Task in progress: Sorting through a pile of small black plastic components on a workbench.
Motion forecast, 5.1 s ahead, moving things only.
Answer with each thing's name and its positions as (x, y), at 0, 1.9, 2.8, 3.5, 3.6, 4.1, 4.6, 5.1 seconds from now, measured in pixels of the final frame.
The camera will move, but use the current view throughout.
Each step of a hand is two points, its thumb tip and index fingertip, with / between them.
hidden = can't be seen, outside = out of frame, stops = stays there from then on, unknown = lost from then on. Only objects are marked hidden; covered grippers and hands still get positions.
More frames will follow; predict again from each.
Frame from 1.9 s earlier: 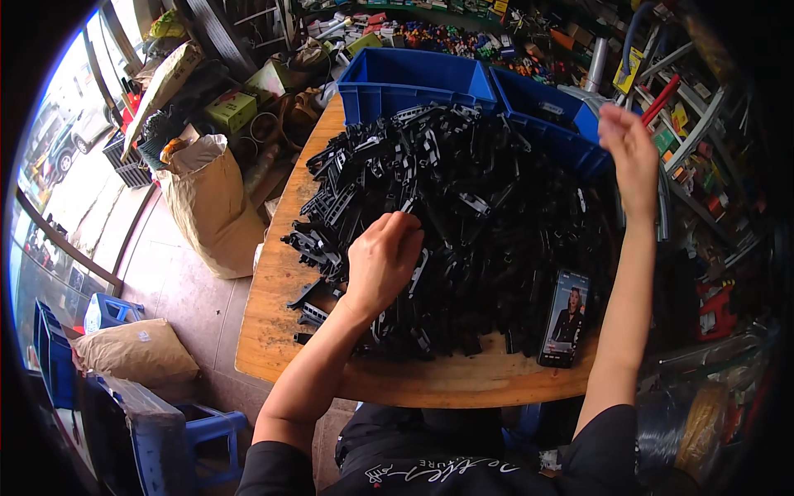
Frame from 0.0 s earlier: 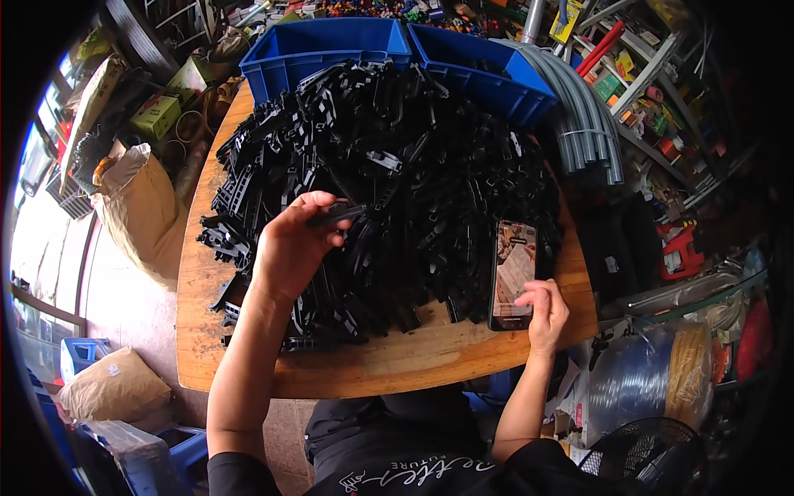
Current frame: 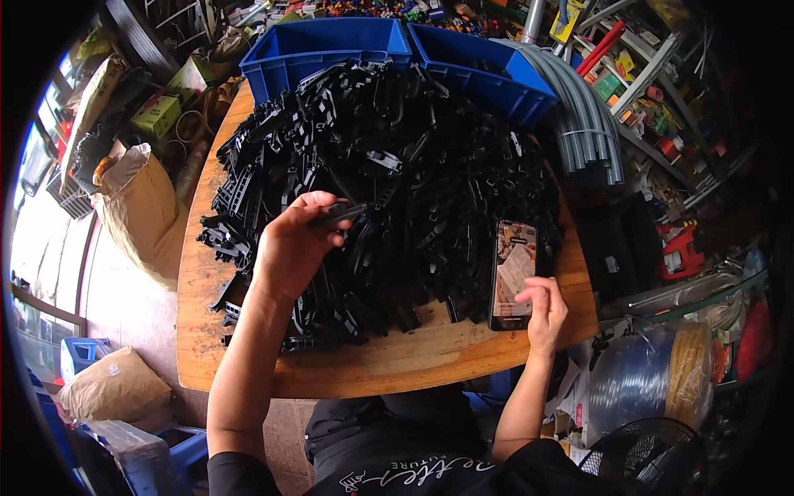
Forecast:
black plastic clip body: (337, 213) (392, 244) (410, 262) hidden hidden hidden hidden hidden
black plastic clip body: hidden hidden hidden (367, 172) (374, 182) (392, 220) (417, 255) (420, 269)
left hand: (311, 209)/(327, 195) (407, 276)/(386, 235) (411, 276)/(397, 257) (350, 195)/(351, 185) (356, 202)/(363, 194) (382, 228)/(386, 233) (424, 281)/(399, 264) (424, 295)/(400, 281)
right hand: (541, 287)/(531, 284) (408, 261)/(406, 240) (415, 258)/(423, 248) (476, 211)/(473, 199) (463, 226)/(460, 215) (428, 257)/(429, 243) (426, 264)/(432, 243) (420, 279)/(429, 257)

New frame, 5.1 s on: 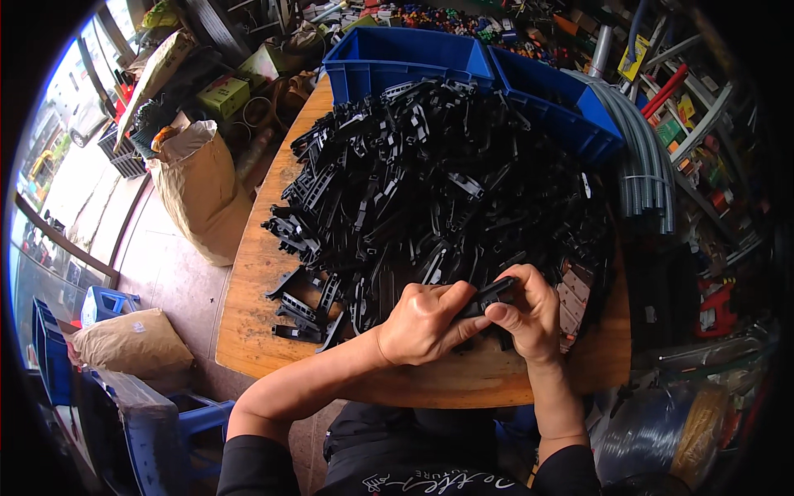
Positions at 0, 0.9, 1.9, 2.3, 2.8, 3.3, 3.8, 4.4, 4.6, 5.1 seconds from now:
black plastic clip body: hidden hidden (421, 211) (414, 226) (419, 225) (483, 276) (488, 286) (487, 305) (494, 308) (490, 296)
left hand: (487, 320)/(466, 303) (396, 235)/(383, 222) (396, 221)/(412, 206) (393, 232)/(410, 212) (405, 235)/(419, 218) (469, 293)/(478, 280) (480, 311)/(471, 278) (484, 325)/(471, 305) (491, 330)/(480, 302) (475, 313)/(476, 274)
right hand: (487, 305)/(497, 284) (602, 60)/(607, 65) (592, 328)/(589, 320) (555, 283)/(562, 272) (474, 296)/(474, 291) (482, 305)/(494, 293) (492, 300)/(509, 277) (485, 316)/(499, 285) (495, 315)/(511, 289) (488, 311)/(504, 280)

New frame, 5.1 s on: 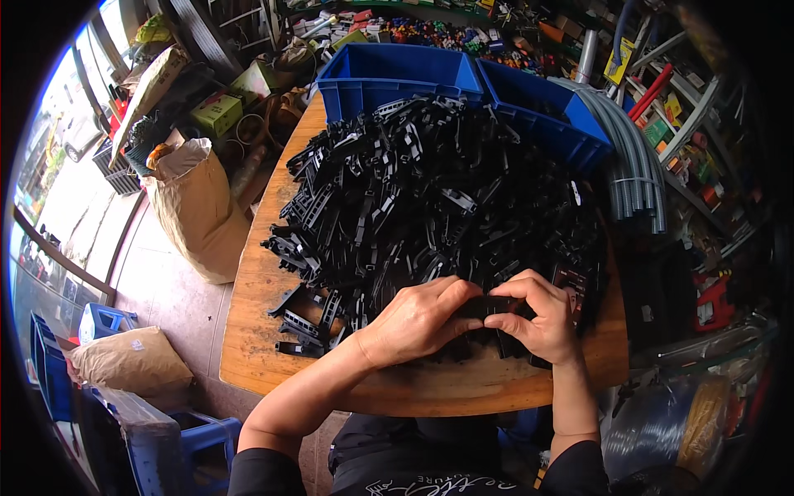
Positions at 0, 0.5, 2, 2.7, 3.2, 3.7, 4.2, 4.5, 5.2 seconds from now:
black plastic clip body: hidden hidden (470, 291) (478, 306) (489, 308) hidden hidden hidden hidden
left hand: (473, 323)/(473, 286) (388, 231)/(383, 208) (470, 314)/(461, 286) (482, 326)/(460, 315) (477, 326)/(465, 307) (356, 245)/(380, 231) (431, 268)/(439, 257) (437, 274)/(441, 273) (443, 275)/(439, 276)
right hand: (486, 320)/(500, 290) (564, 167)/(567, 141) (475, 306)/(483, 289) (482, 313)/(489, 294) (484, 325)/(488, 292) (595, 128)/(593, 111) (581, 306)/(574, 309) (478, 297)/(488, 277) (487, 322)/(493, 309)

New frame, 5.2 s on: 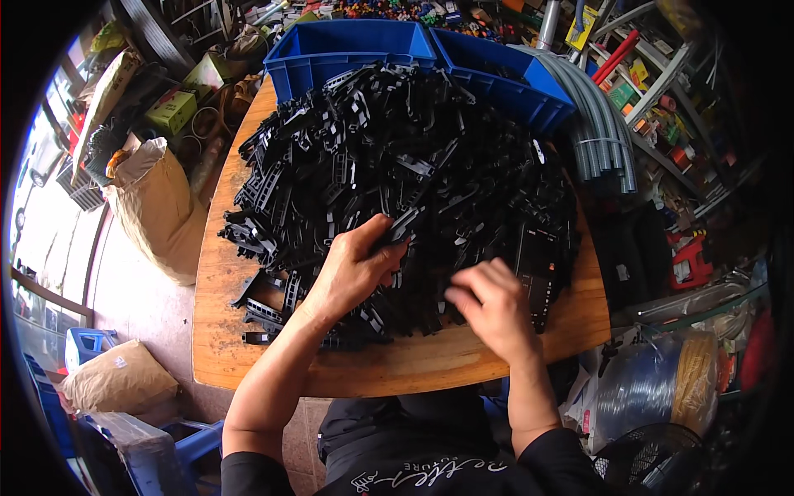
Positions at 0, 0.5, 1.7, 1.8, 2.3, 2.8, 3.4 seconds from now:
black plastic clip body: (402, 227) (441, 255) (458, 282) (461, 221) hidden hidden hidden
black plastic clip body: hidden hidden hidden hidden hidden (374, 220) (433, 252)
left hand: (405, 244)/(402, 244) (422, 284)/(426, 257) (452, 303)/(433, 280) (417, 262)/(393, 231) (353, 221)/(343, 218) (379, 225)/(386, 209) (424, 295)/(429, 252)
right hand: (458, 289)/(463, 275) (456, 292)/(463, 278) (455, 291)/(466, 269) (481, 212)/(493, 193) (560, 240)/(555, 240) (502, 265)/(500, 255) (451, 283)/(450, 269)

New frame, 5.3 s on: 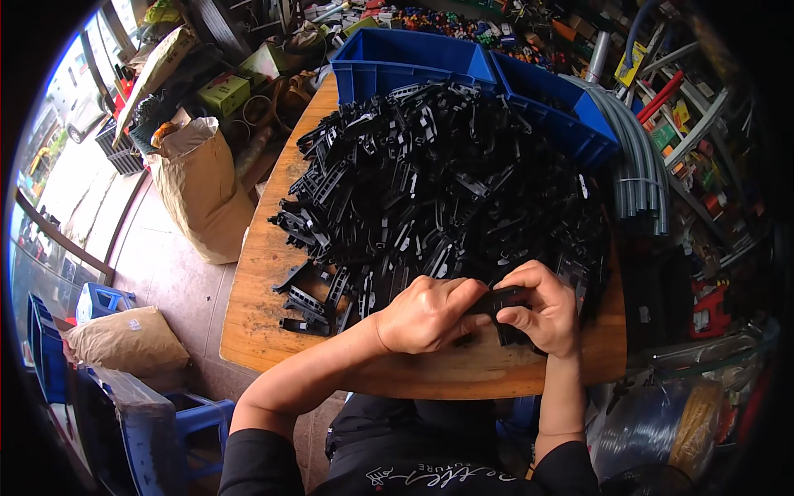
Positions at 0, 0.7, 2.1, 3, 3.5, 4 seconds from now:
black plastic clip body: hidden hidden (453, 243) (481, 290) (479, 294) (485, 298)
left hand: (486, 322)/(481, 295) (470, 307)/(479, 279) (451, 265)/(466, 241) (482, 319)/(477, 285) (480, 317)/(478, 286) (477, 321)/(474, 298)
right hand: (499, 321)/(503, 287) (486, 310)/(506, 281) (496, 315)/(501, 297) (484, 305)/(496, 292) (480, 314)/(497, 286) (475, 313)/(491, 289)

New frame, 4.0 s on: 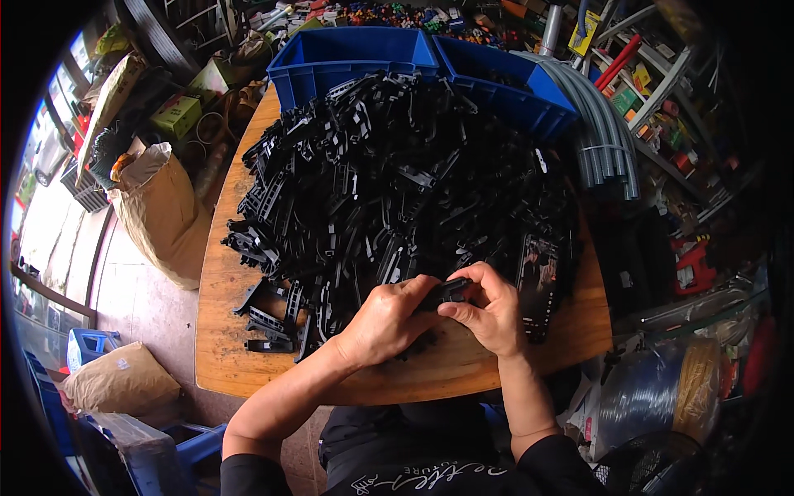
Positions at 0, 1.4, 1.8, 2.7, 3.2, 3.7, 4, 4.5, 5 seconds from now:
black plastic clip body: (445, 293) (434, 281) hidden hidden hidden hidden hidden hidden hidden
black plastic clip body: hidden hidden hidden (415, 236) (445, 279) (454, 288) (455, 292) (456, 309) (462, 315)
left hand: (440, 317)/(434, 294) (423, 299)/(423, 259) (390, 250)/(378, 233) (402, 251)/(410, 238) (433, 305)/(437, 280) (447, 316)/(441, 287) (444, 317)/(441, 294) (447, 335)/(441, 307) (452, 335)/(450, 297)
right hand: (436, 310)/(451, 282) (440, 287)/(450, 269) (559, 54)/(569, 34) (434, 304)/(443, 282) (469, 300)/(474, 277) (453, 303)/(471, 273) (450, 310)/(464, 265) (455, 321)/(468, 293) (454, 328)/(466, 302)

